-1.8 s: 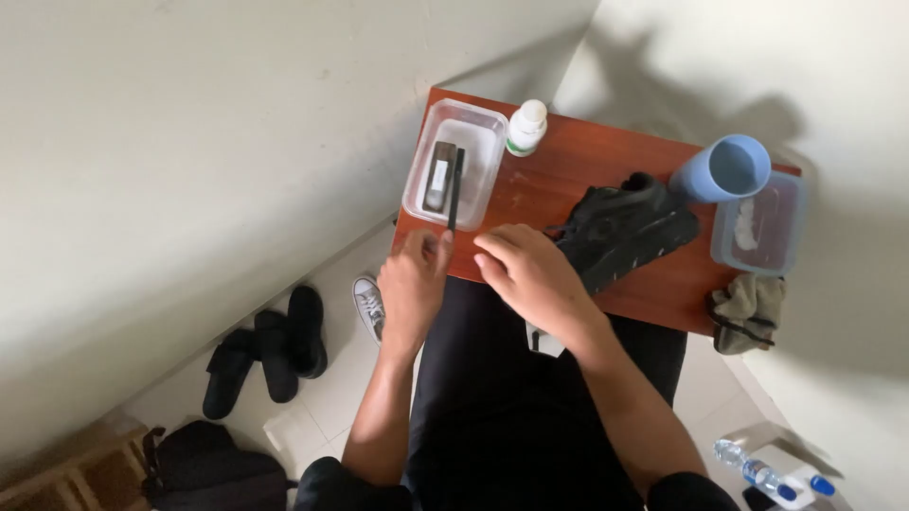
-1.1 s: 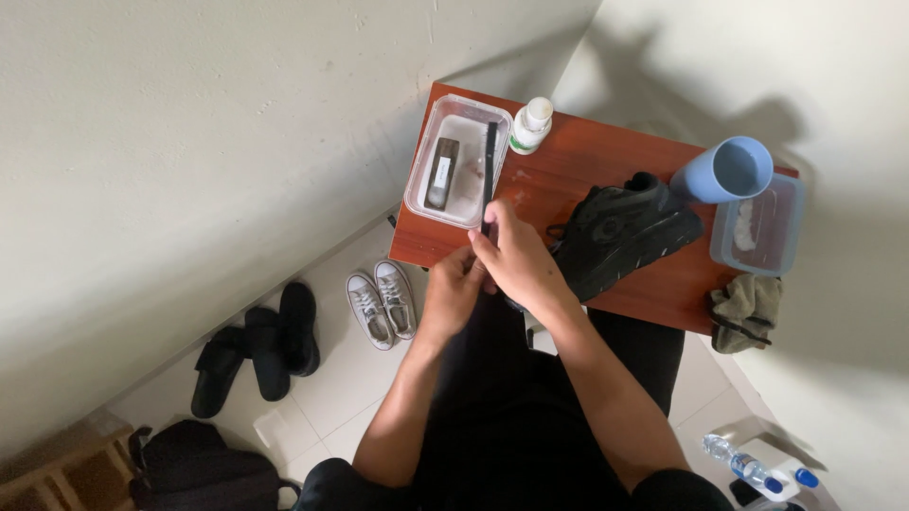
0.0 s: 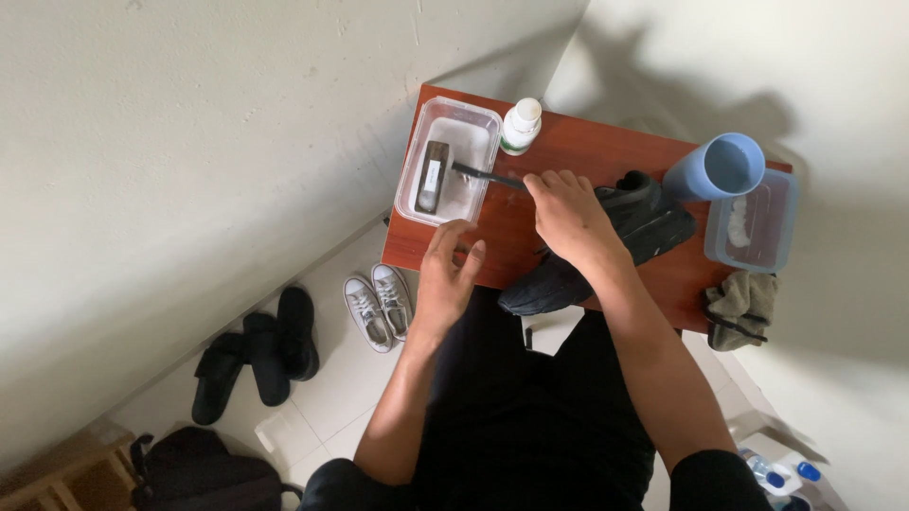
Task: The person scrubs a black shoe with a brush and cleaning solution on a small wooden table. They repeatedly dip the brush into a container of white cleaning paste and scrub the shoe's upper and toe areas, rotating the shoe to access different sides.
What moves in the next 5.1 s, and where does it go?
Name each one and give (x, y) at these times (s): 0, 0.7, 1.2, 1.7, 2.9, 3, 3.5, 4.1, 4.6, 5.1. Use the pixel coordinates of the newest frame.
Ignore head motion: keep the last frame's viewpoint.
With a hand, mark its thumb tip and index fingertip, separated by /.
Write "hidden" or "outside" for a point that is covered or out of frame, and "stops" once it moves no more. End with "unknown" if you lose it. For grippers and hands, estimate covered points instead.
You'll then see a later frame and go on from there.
long thin black brush: (511, 182) (519, 182) (525, 176) (515, 167) (808, 273) (788, 267) (786, 250) (760, 265) (710, 270) (704, 274)
black sneaker: (614, 238) (614, 238) (614, 238) (614, 238) (614, 238) (614, 238) (614, 238) (611, 238) (589, 263) (575, 270)
left hand: (481, 242)/(478, 230) (477, 239)/(476, 228) (475, 240)/(473, 229) (474, 240)/(474, 230) (780, 328)/(782, 298) (771, 322)/(775, 292) (757, 325)/(762, 288) (593, 277)/(616, 213) (562, 295)/(603, 256) (623, 303)/(648, 236)
right hand: (542, 203)/(527, 186) (547, 196)/(532, 181) (545, 190)/(539, 175) (535, 181)/(525, 167) (818, 308)/(821, 284) (791, 297)/(797, 274) (795, 268)/(788, 253) (768, 262)/(743, 291) (709, 265)/(738, 296) (684, 265)/(715, 289)

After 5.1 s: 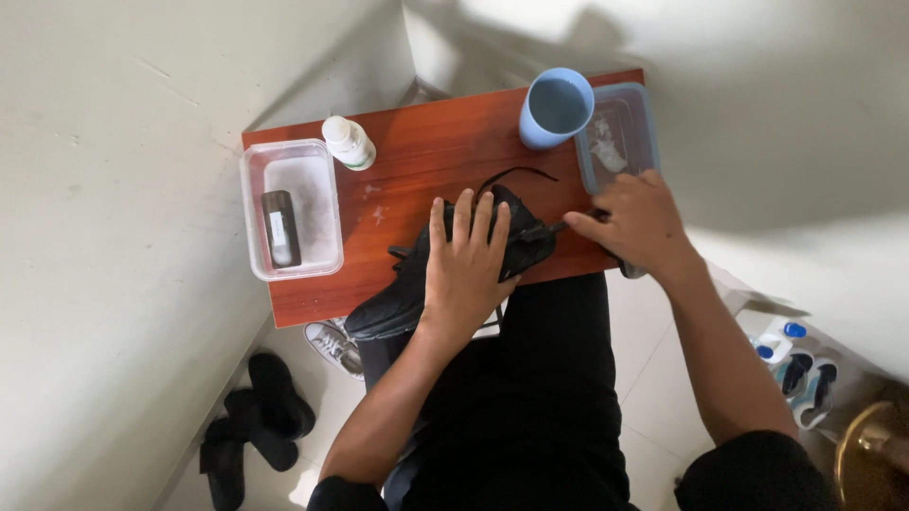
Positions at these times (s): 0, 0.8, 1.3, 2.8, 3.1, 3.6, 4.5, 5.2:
long thin black brush: (585, 219) (583, 212) (591, 212) (583, 229) (584, 223) (589, 204) (593, 219) (603, 211)
right hand: (560, 218)/(604, 227) (544, 212)/(591, 216) (564, 211)/(608, 213) (543, 232)/(592, 228) (548, 221)/(594, 222) (556, 193)/(600, 207) (560, 215)/(602, 225) (573, 202)/(614, 223)

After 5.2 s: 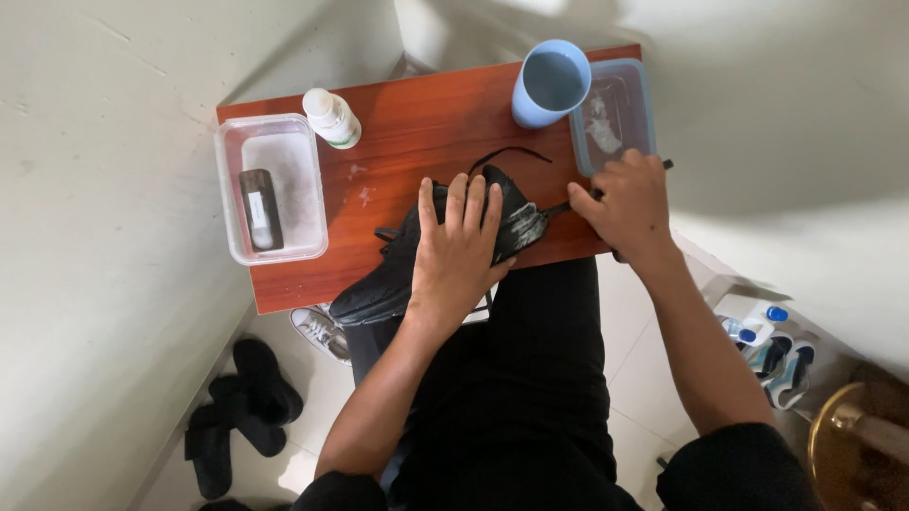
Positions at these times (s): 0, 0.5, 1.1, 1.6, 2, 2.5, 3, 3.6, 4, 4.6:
long thin black brush: (594, 194) (569, 212) (564, 206) (586, 182) (581, 182) (575, 208) (589, 191) (589, 207) (596, 202) (617, 205)
right hand: (564, 185)/(605, 206) (532, 210)/(577, 219) (523, 204)/(569, 212) (547, 172)/(590, 189) (539, 172)/(581, 192) (525, 200)/(567, 217) (547, 185)/(582, 200) (556, 199)/(585, 220) (565, 189)/(594, 211) (597, 182)/(610, 222)

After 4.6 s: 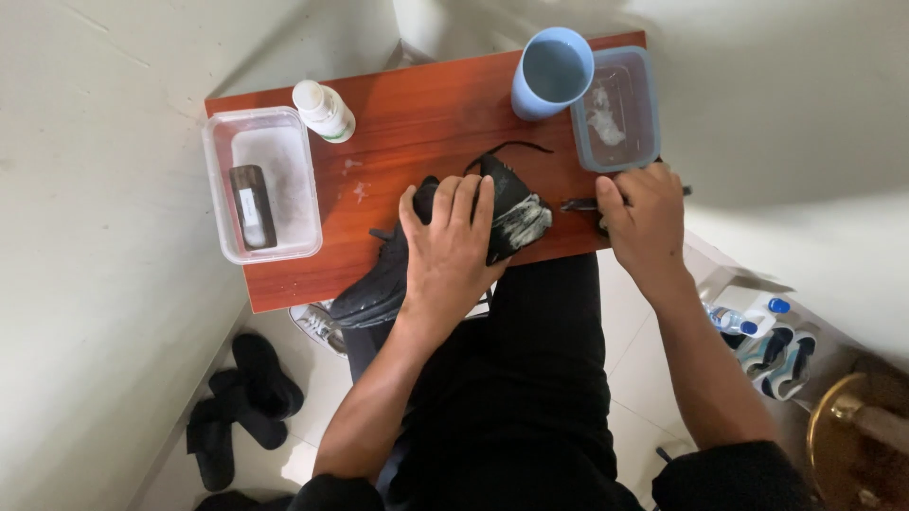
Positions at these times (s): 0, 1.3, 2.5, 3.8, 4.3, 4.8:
long thin black brush: (622, 199) (544, 240) (540, 250) (579, 343) (571, 294) (556, 304)
black sneaker: (446, 250) (444, 275) (416, 320) (470, 347) (469, 356) (462, 330)
left hand: (498, 259)/(488, 182) (443, 358)/(377, 302) (461, 377)/(398, 280) (531, 390)/(464, 355) (506, 376)/(431, 338) (502, 361)/(430, 292)
right hand: (602, 175)/(615, 215) (489, 325)/(484, 214) (530, 240)/(519, 265) (508, 356)/(567, 379) (556, 274)/(575, 318) (533, 280)/(546, 316)

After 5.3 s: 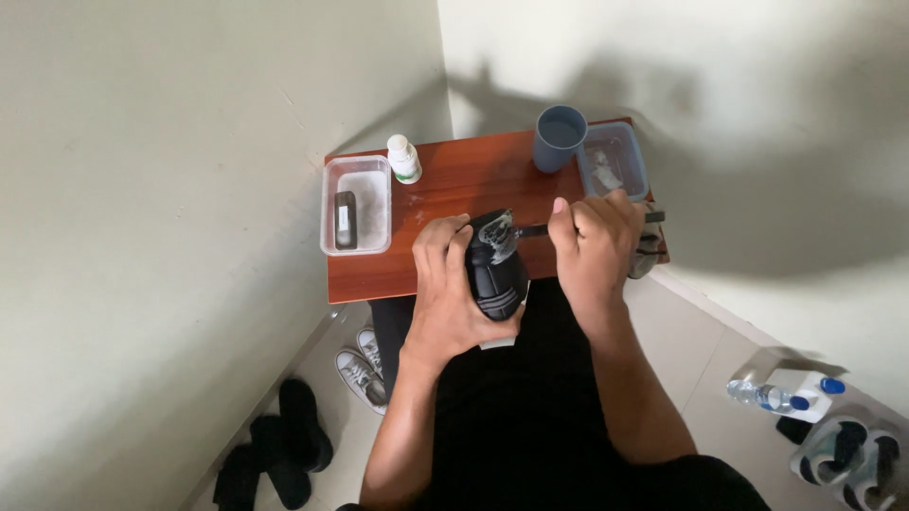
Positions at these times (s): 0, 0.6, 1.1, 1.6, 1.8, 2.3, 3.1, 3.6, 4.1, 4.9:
long thin black brush: (571, 226) (546, 234) (538, 221) (525, 239) (523, 249) (529, 235) (578, 238) (602, 225) (601, 236) (603, 221)
black sneaker: (493, 264) (486, 267) (474, 267) (466, 269) (466, 268) (474, 271) (517, 266) (523, 259) (519, 256) (527, 262)
left hand: (523, 302)/(475, 224) (517, 310)/(466, 230) (507, 314)/(446, 231) (498, 314)/(433, 233) (499, 314)/(435, 235) (505, 317)/(448, 235) (551, 301)/(504, 232) (560, 290)/(501, 226) (557, 286)/(492, 222) (576, 300)/(519, 244)
right hand: (563, 198)/(578, 245) (539, 202)/(551, 251) (531, 194)/(544, 238) (519, 213)/(530, 254) (515, 215)/(529, 255) (528, 208)/(532, 246) (555, 216)/(570, 262) (592, 195)/(604, 244) (584, 212)/(589, 254) (555, 202)/(582, 250)

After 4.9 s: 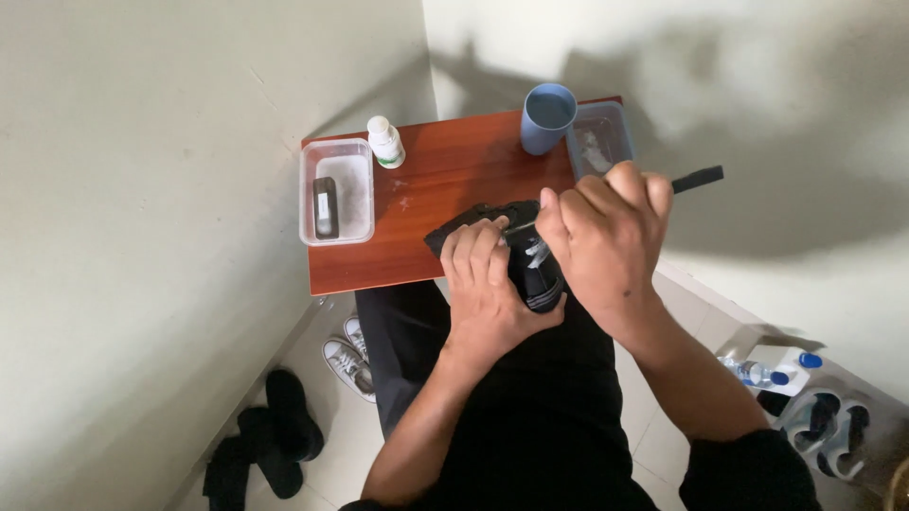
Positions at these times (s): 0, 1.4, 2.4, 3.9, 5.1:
long thin black brush: (596, 206) (579, 175) (556, 212) (541, 214) (567, 213)
black sneaker: (517, 250) (509, 239) (493, 249) (480, 269) (503, 270)
left hand: (568, 288)/(509, 232) (554, 277)/(473, 197) (535, 287)/(453, 209) (516, 324)/(437, 237) (537, 314)/(488, 227)
right hand: (546, 187)/(574, 237) (522, 160)/(550, 199) (540, 179)/(553, 226) (538, 185)/(551, 232) (563, 179)/(575, 237)

